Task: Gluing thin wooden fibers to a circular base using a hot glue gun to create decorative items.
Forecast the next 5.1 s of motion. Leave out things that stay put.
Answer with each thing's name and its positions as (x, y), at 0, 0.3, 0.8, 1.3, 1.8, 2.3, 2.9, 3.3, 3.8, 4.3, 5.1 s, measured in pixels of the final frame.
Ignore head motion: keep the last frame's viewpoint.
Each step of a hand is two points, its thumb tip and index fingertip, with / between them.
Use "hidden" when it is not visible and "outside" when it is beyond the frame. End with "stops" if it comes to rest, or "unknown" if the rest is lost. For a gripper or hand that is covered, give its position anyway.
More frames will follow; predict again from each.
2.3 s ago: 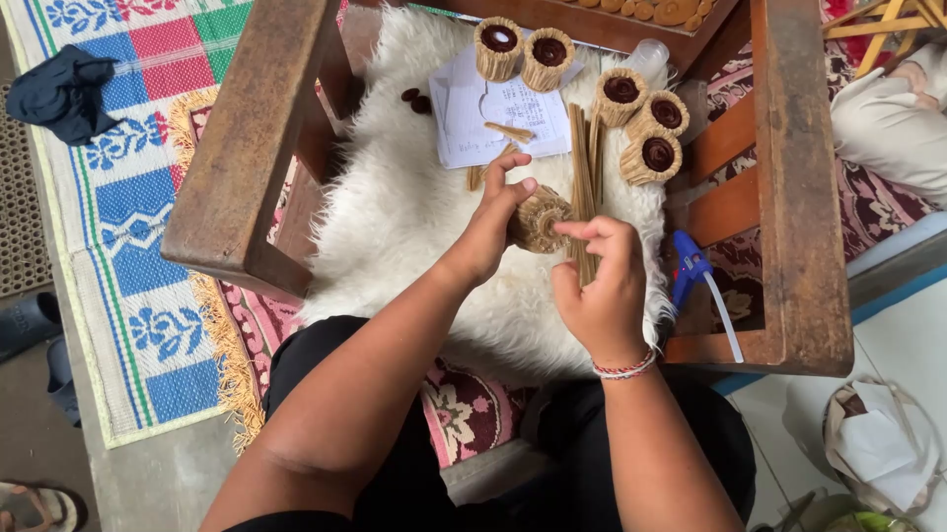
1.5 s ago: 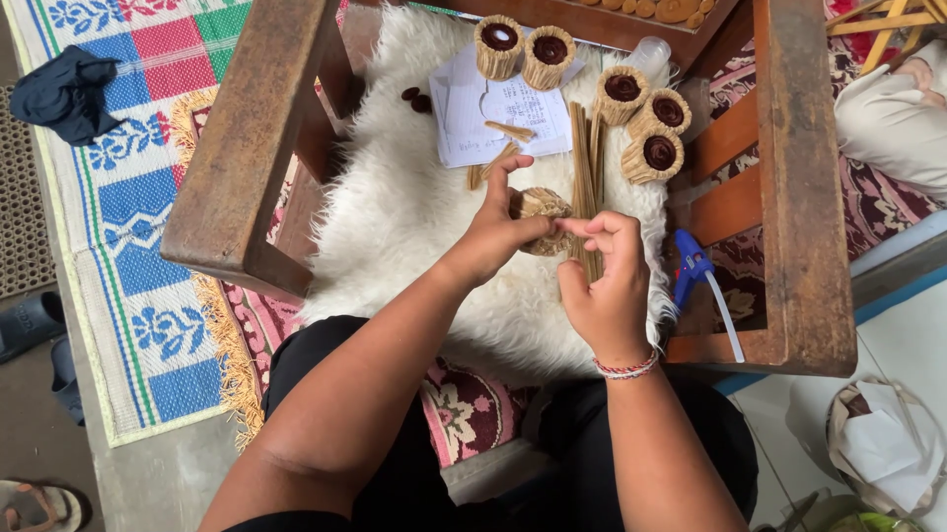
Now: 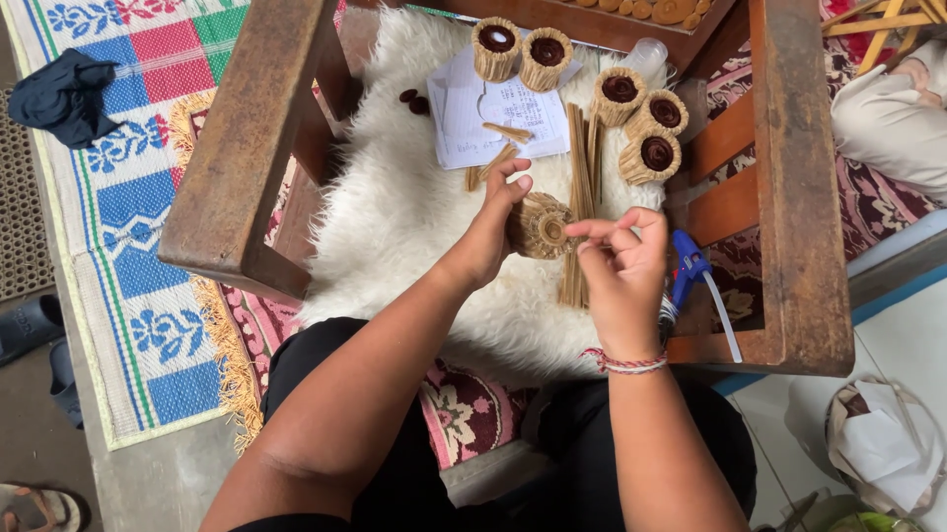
small fiber-covered cup with ringed base: (540, 226) (542, 230) (539, 234) (539, 234) (539, 232) (538, 229) (538, 231) (548, 242) (553, 258) (554, 268) (562, 264)
left hand: (527, 182)/(529, 164) (537, 181)/(537, 166) (545, 191)/(540, 174) (545, 192)/(542, 173) (533, 181)/(534, 168) (517, 176)/(523, 168) (527, 181)/(532, 169) (519, 180)/(541, 177) (546, 206)/(559, 197) (559, 213)/(567, 202) (552, 207)/(565, 202)
right hand: (585, 252)/(619, 228) (584, 239)/(615, 223) (555, 241)/(568, 228) (553, 240)/(569, 231) (567, 246)/(583, 236) (569, 248)/(569, 240) (570, 245)/(573, 233) (588, 238)/(614, 221) (556, 234)/(561, 223) (562, 230)/(567, 222) (589, 220)/(591, 219)

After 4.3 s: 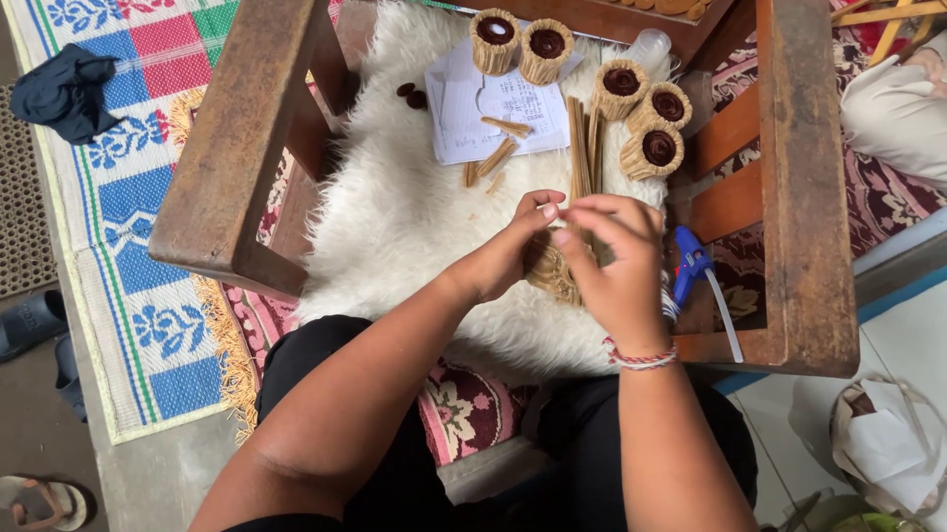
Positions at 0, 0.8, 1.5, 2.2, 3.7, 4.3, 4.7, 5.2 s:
small fiber-covered cup with ringed base: (550, 266) (556, 262) (549, 251) (525, 227) (509, 222) (509, 225) (504, 222) (492, 259)
left hand: (554, 210)/(565, 199) (548, 204)/(562, 198) (513, 177)/(551, 187) (493, 162)/(525, 167) (478, 161)/(502, 165) (475, 165)/(506, 169) (471, 163)/(501, 167) (485, 190)/(504, 212)
right hand: (557, 228)/(563, 220) (585, 217)/(587, 217) (698, 199)/(677, 216) (650, 206)/(653, 199) (696, 205)/(673, 225) (650, 229)/(662, 208) (644, 211)/(639, 212) (594, 236)/(594, 237)

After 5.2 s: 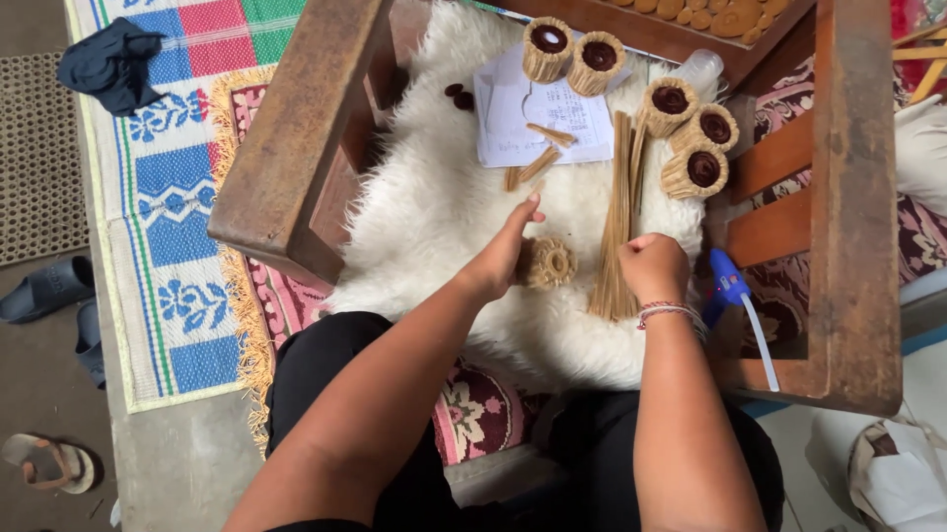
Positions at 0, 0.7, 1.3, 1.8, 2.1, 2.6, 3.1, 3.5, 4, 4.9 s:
long thin fiber strip: (636, 177) (728, 131) (716, 137) (679, 142) (650, 151) (606, 163) (595, 172) (591, 174) (576, 179) (605, 211)
left hand: (533, 194)/(545, 218) (539, 167)/(539, 180) (498, 188)/(595, 242) (573, 195)/(587, 210) (569, 180)/(572, 196) (558, 158)/(545, 206) (553, 168)/(563, 186) (512, 165)/(473, 104) (499, 177)/(483, 106) (610, 193)/(610, 202)
right hand: (627, 249)/(626, 250) (686, 208)/(687, 200) (667, 231)/(663, 228) (657, 240)/(657, 239) (643, 245)/(645, 246) (623, 253)/(622, 252) (622, 254)/(620, 252) (621, 256)/(620, 252) (610, 257)/(609, 254) (616, 259)/(603, 270)

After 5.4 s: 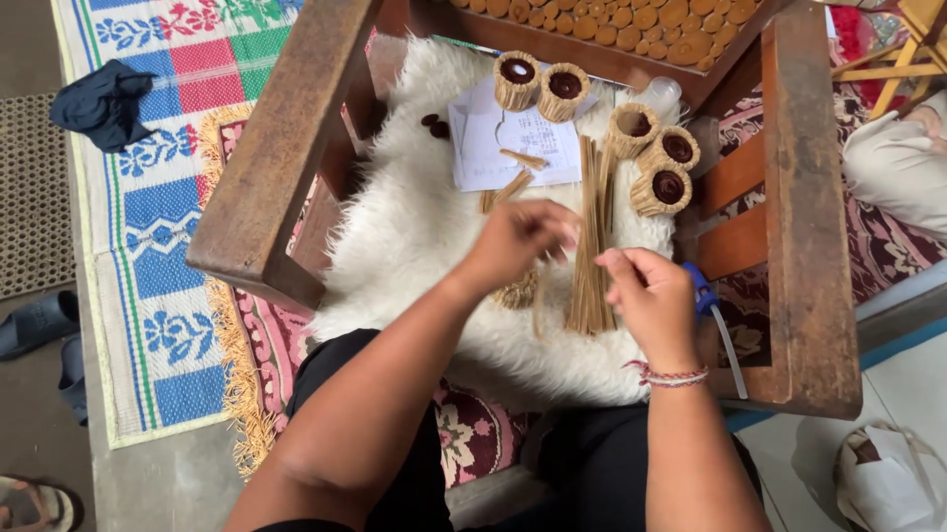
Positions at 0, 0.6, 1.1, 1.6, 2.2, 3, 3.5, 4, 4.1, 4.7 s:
long thin fiber strip: (562, 245) (682, 257) (603, 272) (504, 273) (498, 196) (554, 288) (564, 277) (533, 304) (534, 305) (578, 283)
left hand: (568, 230)/(575, 222) (602, 277)/(610, 292) (556, 288)/(565, 311) (505, 221)/(521, 241) (525, 224)/(528, 221) (495, 215)/(494, 220) (458, 224)/(486, 227) (437, 230)/(467, 215) (442, 230)/(472, 219) (451, 206)/(476, 214)
right hand: (610, 254)/(600, 259) (616, 255)/(617, 247) (691, 249)/(680, 227) (724, 245)/(726, 214) (567, 273)/(557, 262) (633, 255)/(631, 243) (660, 252)/(660, 240) (625, 275)/(570, 276) (582, 297)/(548, 291) (564, 319)/(539, 333)

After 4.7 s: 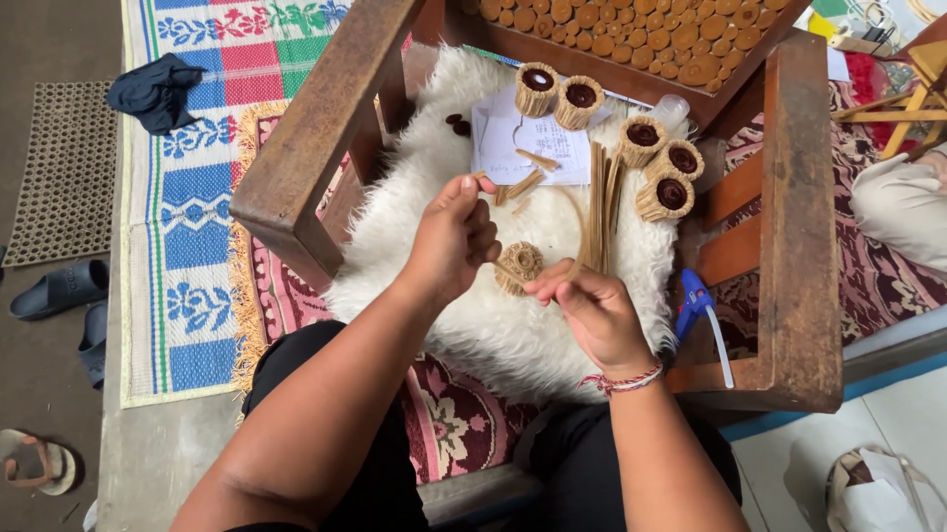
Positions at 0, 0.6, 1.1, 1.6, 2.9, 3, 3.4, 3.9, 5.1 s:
small fiber-covered cup with ringed base: (518, 267) (518, 267) (518, 267) (518, 267) (518, 267) (518, 267) (518, 267) (528, 244) (573, 215)
long thin fiber strip: (579, 254) (429, 212) (494, 267) (537, 272) (577, 281) (580, 278) (665, 300) (671, 272) (676, 219)
left hand: (469, 179)/(491, 187) (368, 145)/(392, 145) (443, 191)/(465, 195) (487, 222)/(506, 222) (534, 225)/(555, 227) (536, 225)/(557, 226) (520, 265)/(512, 223) (525, 278)/(516, 230) (551, 212)/(559, 169)
right hand: (563, 284)/(540, 298) (727, 252)/(715, 243) (585, 264)/(590, 253) (574, 255)/(568, 231) (599, 276)/(594, 238) (608, 259)/(599, 256) (727, 239)/(716, 240) (699, 248)/(703, 220) (687, 232)/(684, 221)

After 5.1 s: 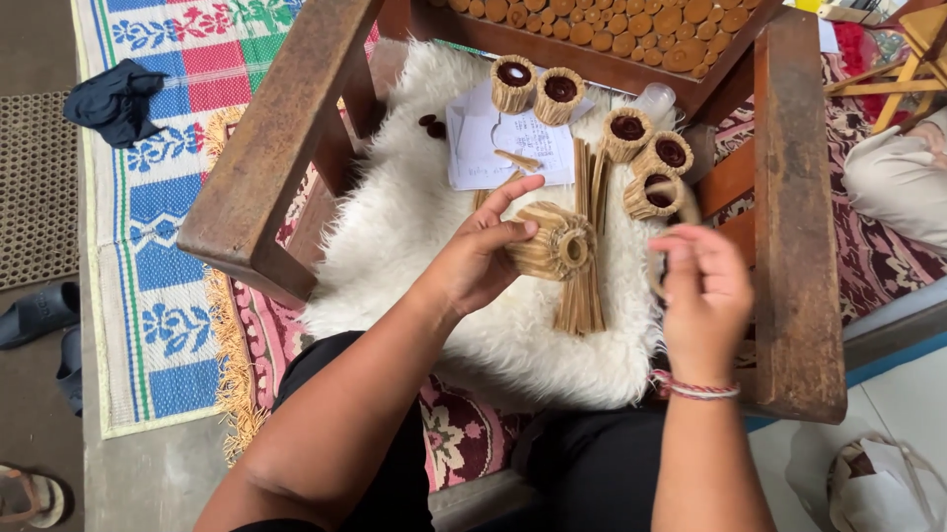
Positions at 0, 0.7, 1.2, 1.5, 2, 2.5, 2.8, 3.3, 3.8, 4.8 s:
small fiber-covered cup with ringed base: (552, 242) (554, 265) (557, 271) (558, 272) (561, 274) (560, 270) (560, 268) (558, 264) (558, 261) (558, 249)
long thin fiber strip: (666, 229) (641, 261) (635, 262) (634, 262) (631, 265) (628, 266) (628, 267) (622, 271) (617, 276) (611, 318)
left hand: (532, 227)/(538, 178) (542, 251)/(562, 222) (554, 257)/(568, 229) (561, 261)/(570, 232) (567, 275)/(572, 238) (564, 265)/(570, 233) (563, 267)/(569, 234) (562, 260)/(568, 229) (558, 253)/(564, 224) (546, 237)/(552, 211)
right hand: (678, 243)/(674, 230) (658, 265)/(638, 272) (644, 267)/(629, 278) (641, 265)/(626, 276) (634, 267)/(618, 273) (630, 267)/(625, 255) (626, 266)/(621, 255) (620, 268)/(618, 262) (616, 277)/(611, 260) (610, 280)/(603, 251)

